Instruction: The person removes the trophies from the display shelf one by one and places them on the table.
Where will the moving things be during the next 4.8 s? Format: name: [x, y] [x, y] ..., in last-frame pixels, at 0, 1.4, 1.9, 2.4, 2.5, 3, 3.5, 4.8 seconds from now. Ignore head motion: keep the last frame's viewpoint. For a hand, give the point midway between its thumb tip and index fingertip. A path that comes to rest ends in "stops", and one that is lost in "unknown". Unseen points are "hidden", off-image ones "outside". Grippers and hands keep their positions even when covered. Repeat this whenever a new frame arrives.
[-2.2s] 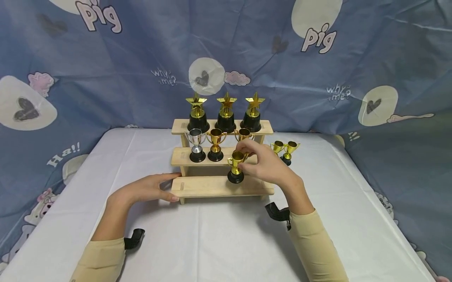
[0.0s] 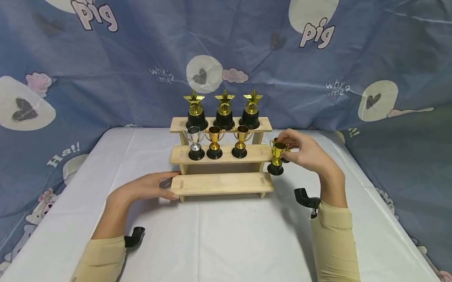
small yellow-gold cup trophy: [277, 159] [308, 149] [307, 150] [304, 151] [303, 151] [301, 150] stops
right hand: [275, 149] [304, 140] [307, 142] [305, 143] [304, 144] [302, 142] [303, 141] [290, 127]

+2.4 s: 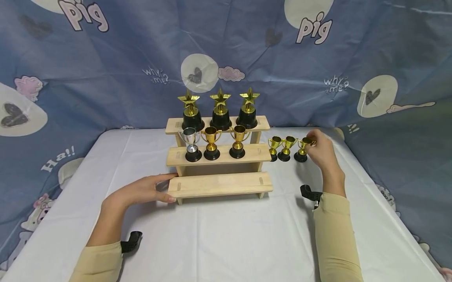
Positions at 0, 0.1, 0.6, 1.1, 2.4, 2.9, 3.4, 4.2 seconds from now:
right hand: [304, 142] [302, 142] [301, 140] [302, 139] [288, 126] [273, 127] [264, 127] [249, 131]

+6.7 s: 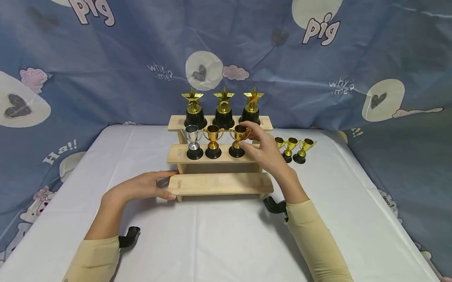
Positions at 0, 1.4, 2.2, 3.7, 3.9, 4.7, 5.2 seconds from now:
orange-gold cup trophy: [238, 141] [247, 144] [269, 138] [284, 148] [282, 152] [278, 161] [278, 162]
right hand: [234, 134] [244, 133] [266, 127] [281, 137] [279, 142] [276, 153] [276, 155]

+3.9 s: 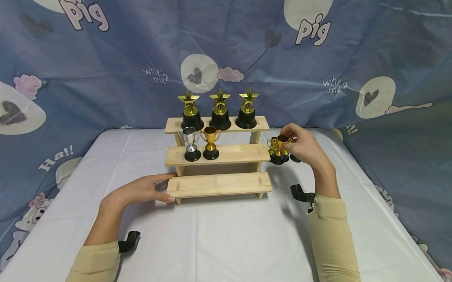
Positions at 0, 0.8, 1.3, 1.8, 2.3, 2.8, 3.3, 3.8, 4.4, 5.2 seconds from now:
orange-gold cup trophy: [279, 150] [274, 158] [274, 160] [276, 161] [275, 161] [269, 166] stops
right hand: [276, 141] [273, 152] [274, 154] [275, 154] [274, 151] [273, 148] [269, 143] [258, 141] [248, 140] [232, 137]

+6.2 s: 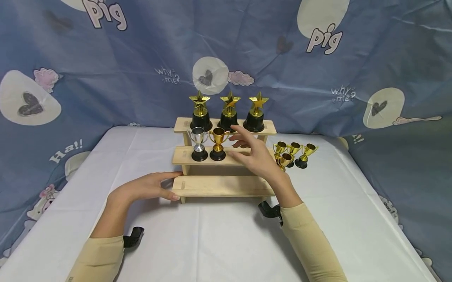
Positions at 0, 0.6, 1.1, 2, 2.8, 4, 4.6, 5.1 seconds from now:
orange-gold cup trophy: [218, 144] [218, 144] [220, 146] [228, 146] [246, 139] [278, 135] [298, 135] [305, 140]
right hand: [225, 139] [222, 140] [222, 143] [231, 140] [250, 133] [283, 130] [303, 129] [309, 133]

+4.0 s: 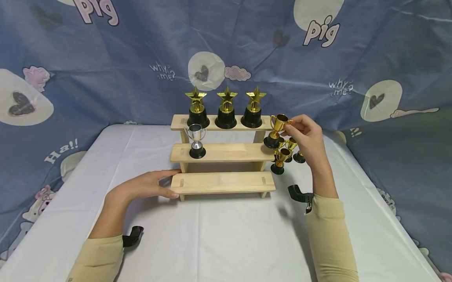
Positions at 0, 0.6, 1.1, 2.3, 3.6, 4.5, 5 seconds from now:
orange-gold cup trophy: [276, 131] [296, 130] [303, 135] [298, 155] [297, 161] stops
right hand: [281, 126] [301, 124] [307, 128] [301, 149] [300, 154] [300, 149] [292, 141]

